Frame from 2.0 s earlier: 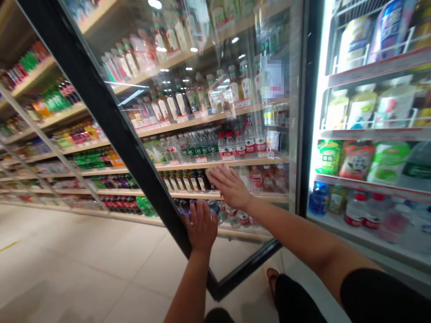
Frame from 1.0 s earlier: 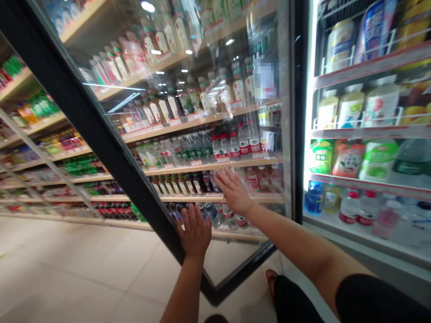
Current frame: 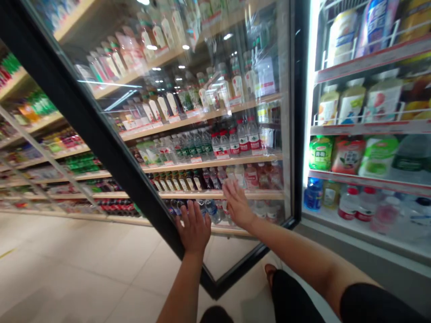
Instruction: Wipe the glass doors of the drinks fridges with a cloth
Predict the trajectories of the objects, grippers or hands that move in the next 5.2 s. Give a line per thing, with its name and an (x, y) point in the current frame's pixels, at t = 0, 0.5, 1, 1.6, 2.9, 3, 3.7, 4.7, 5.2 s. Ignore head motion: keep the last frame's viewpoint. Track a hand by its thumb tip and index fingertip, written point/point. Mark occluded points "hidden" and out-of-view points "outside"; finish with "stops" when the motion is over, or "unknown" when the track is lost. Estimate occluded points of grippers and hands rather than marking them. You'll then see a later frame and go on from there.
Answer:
small pale wiping cloth: (232, 191) (259, 183) (242, 188) (269, 175) (274, 146) (274, 144) (205, 158) (224, 150) (202, 179)
left hand: (206, 214)/(197, 204) (206, 215)/(197, 204) (206, 215)/(197, 203) (206, 214)/(196, 203) (205, 213)/(196, 205) (206, 214)/(196, 205) (206, 215)/(197, 205) (207, 215)/(198, 204) (227, 208)/(217, 193)
right hand: (231, 198)/(222, 182) (259, 180)/(263, 165) (243, 193)/(237, 179) (267, 171)/(271, 158) unknown

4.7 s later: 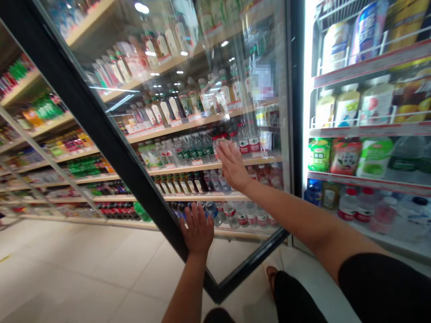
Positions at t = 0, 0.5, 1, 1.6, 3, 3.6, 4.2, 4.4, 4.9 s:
small pale wiping cloth: (226, 152) (205, 179) (184, 162) (174, 165) (178, 150) (176, 159) (206, 171) (200, 165) (205, 155)
left hand: (209, 215)/(201, 204) (229, 207)/(220, 192) (203, 168)/(193, 150) (194, 175)/(186, 157) (197, 159)/(191, 140) (198, 170)/(191, 151) (217, 180)/(219, 164) (211, 176)/(214, 160) (215, 168)/(219, 152)
right hand: (224, 162)/(214, 147) (210, 190)/(195, 175) (236, 165)/(233, 149) stops

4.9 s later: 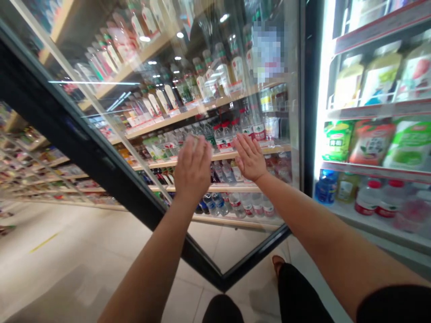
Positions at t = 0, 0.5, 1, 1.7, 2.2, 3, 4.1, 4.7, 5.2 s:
small pale wiping cloth: (195, 149) (197, 139) (211, 134) (145, 86) (129, 115) (161, 127) (235, 119) (253, 107) (250, 103)
left hand: (208, 162)/(211, 144) (207, 153)/(212, 134) (219, 145)/(228, 125) (180, 114)/(169, 81) (169, 134)/(150, 103) (187, 148)/(186, 119) (199, 159)/(181, 131) stops
right hand: (237, 157)/(232, 140) (238, 152)/(233, 134) (246, 134)/(248, 113) (246, 135)/(247, 114) (246, 135)/(247, 113) (248, 136)/(248, 116) (224, 132)/(222, 104) (245, 117)/(247, 92) (244, 110)/(245, 89)

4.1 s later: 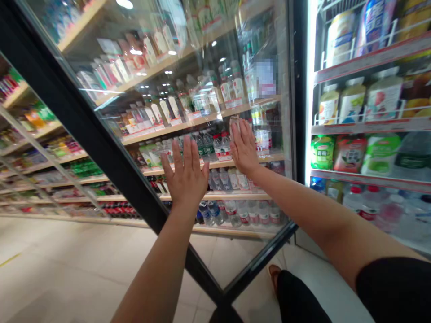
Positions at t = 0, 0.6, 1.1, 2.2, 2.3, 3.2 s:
small pale wiping cloth: (240, 131) (254, 121) (252, 118) (242, 135) (256, 140) (263, 141)
right hand: (230, 141)/(229, 118) (247, 129)/(249, 109) (247, 124)/(248, 106) (242, 140)/(238, 121) (254, 139)/(255, 122) (261, 139)/(264, 123)

